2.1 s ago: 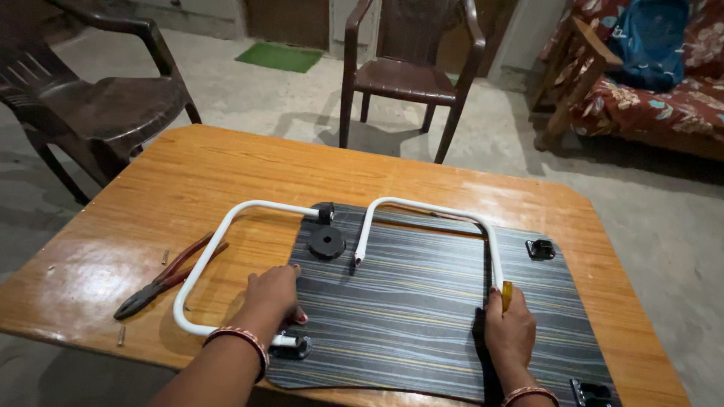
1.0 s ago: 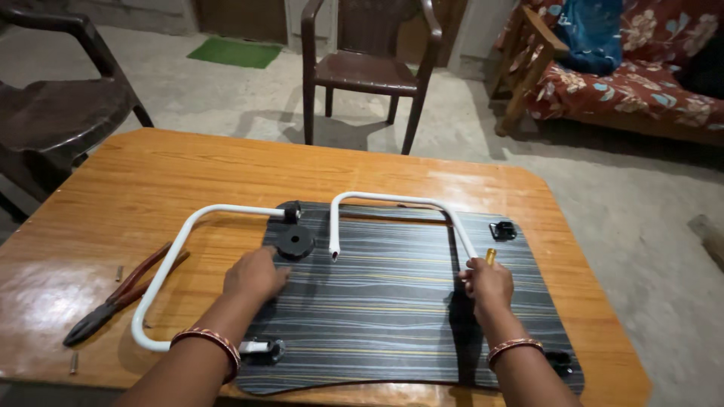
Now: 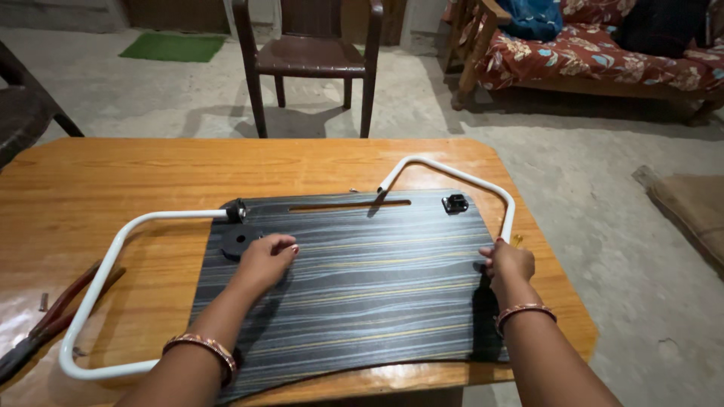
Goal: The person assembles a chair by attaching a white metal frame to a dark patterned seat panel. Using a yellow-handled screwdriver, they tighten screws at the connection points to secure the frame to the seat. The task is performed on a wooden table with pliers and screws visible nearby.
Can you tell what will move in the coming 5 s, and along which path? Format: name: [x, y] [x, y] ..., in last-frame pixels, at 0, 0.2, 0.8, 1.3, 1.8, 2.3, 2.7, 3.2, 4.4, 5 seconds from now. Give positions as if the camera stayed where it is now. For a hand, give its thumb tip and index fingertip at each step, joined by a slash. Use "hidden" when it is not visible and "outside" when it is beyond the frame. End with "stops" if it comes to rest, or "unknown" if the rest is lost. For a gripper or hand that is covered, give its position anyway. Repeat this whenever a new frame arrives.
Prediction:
yellow-handled screwdriver: [517, 240] [508, 248] [471, 257] [426, 252] [383, 204] [380, 206] [317, 251] [268, 297] [243, 317] [226, 307]
left hand: [296, 248]/[293, 240] [278, 247]/[276, 239] [227, 308]/[211, 283] [250, 318]/[221, 273] [240, 319]/[226, 291] [247, 317]/[229, 291] [237, 297]/[223, 269] [231, 370]/[230, 335] [225, 373]/[224, 340] [226, 372]/[222, 336]
right hand: [499, 238]/[493, 247] [488, 243]/[492, 256] [463, 266]/[471, 251] [420, 264]/[426, 249] [389, 215]/[385, 204] [381, 214]/[382, 195] [313, 254]/[307, 256] [272, 283]/[277, 273] [241, 327]/[233, 317] [233, 306]/[228, 288]

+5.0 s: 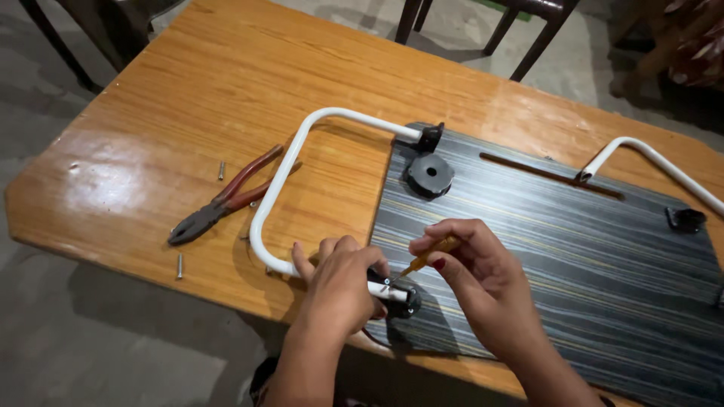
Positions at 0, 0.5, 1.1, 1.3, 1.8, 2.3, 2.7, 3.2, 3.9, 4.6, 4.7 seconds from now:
yellow-handled screwdriver: [425, 257] [422, 259] [424, 257] [421, 258] [411, 263] [411, 260] [411, 262] [406, 258] [408, 260] [404, 264] [403, 264]
right hand: [436, 258]/[430, 236] [436, 258]/[432, 236] [437, 254]/[436, 234] [435, 254]/[433, 233] [421, 265]/[417, 247] [414, 261]/[417, 242] [413, 264]/[416, 243] [398, 267]/[394, 225] [410, 263]/[405, 227] [411, 263]/[405, 235] [409, 265]/[405, 234]

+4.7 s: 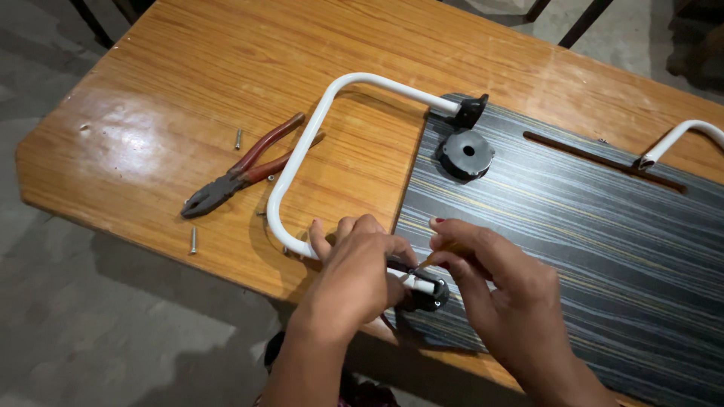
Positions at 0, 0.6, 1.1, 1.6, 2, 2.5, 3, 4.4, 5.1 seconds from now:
left hand: [410, 302]/[415, 267] [412, 309]/[415, 269] [409, 300]/[413, 274] [397, 281]/[414, 270] [408, 280]/[420, 269] [398, 277]/[416, 276] [405, 274]/[416, 275] [401, 270]/[419, 276] [407, 276]/[419, 279]
right hand: [442, 260]/[440, 224] [442, 258]/[439, 232] [437, 265]/[430, 236] [441, 262]/[438, 236] [441, 263]/[440, 237] [447, 261]/[441, 234] [448, 262]/[444, 235] [453, 262]/[448, 237] [445, 265]/[441, 238]

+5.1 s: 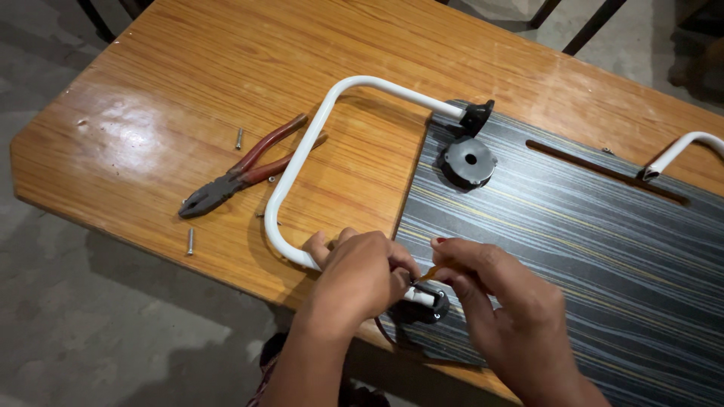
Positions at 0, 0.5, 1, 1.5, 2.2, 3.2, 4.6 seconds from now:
yellow-handled screwdriver: [434, 271] [438, 270] [434, 272] [440, 267] [444, 267] [439, 269] [450, 269]
left hand: [407, 281]/[419, 284] [395, 281]/[418, 288] [411, 297]/[420, 281] stops
right hand: [446, 272]/[443, 245] [448, 271]/[447, 246] [441, 273]/[441, 245] [447, 270]/[439, 220] [450, 270]/[443, 226] [443, 277]/[440, 241] [459, 277]/[452, 245]

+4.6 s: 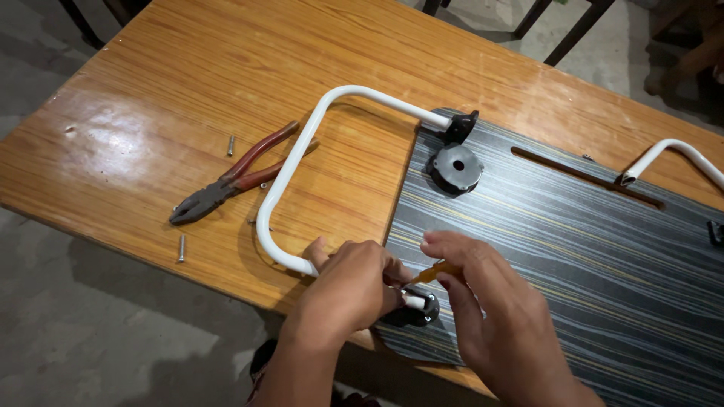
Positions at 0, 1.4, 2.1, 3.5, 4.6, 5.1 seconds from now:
yellow-handled screwdriver: [431, 272] [470, 282] [469, 311] [428, 308] [419, 307] [418, 309]
left hand: [400, 303]/[406, 284] [390, 283]/[394, 297] [378, 305]/[377, 300] [378, 307]/[376, 297] [374, 304]/[376, 298] [372, 303]/[380, 302]
right hand: [440, 280]/[432, 248] [491, 279]/[495, 241] [494, 306]/[498, 268] [441, 296]/[440, 271] [429, 310]/[430, 279] [426, 312]/[430, 279]

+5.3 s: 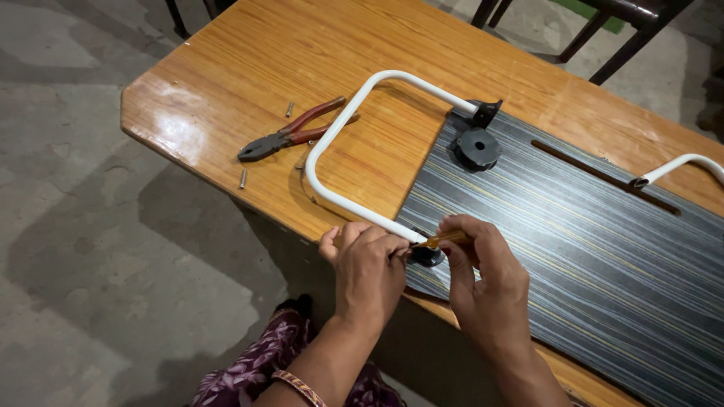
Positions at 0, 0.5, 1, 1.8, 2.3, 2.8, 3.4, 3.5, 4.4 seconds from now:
right hand: [446, 244]/[450, 222] [418, 234]/[439, 226] [445, 233]/[452, 205] [448, 236]/[447, 186] [448, 236]/[445, 193] [441, 239]/[439, 196] [443, 238]/[441, 196] [442, 238]/[440, 195] [436, 238]/[437, 210]

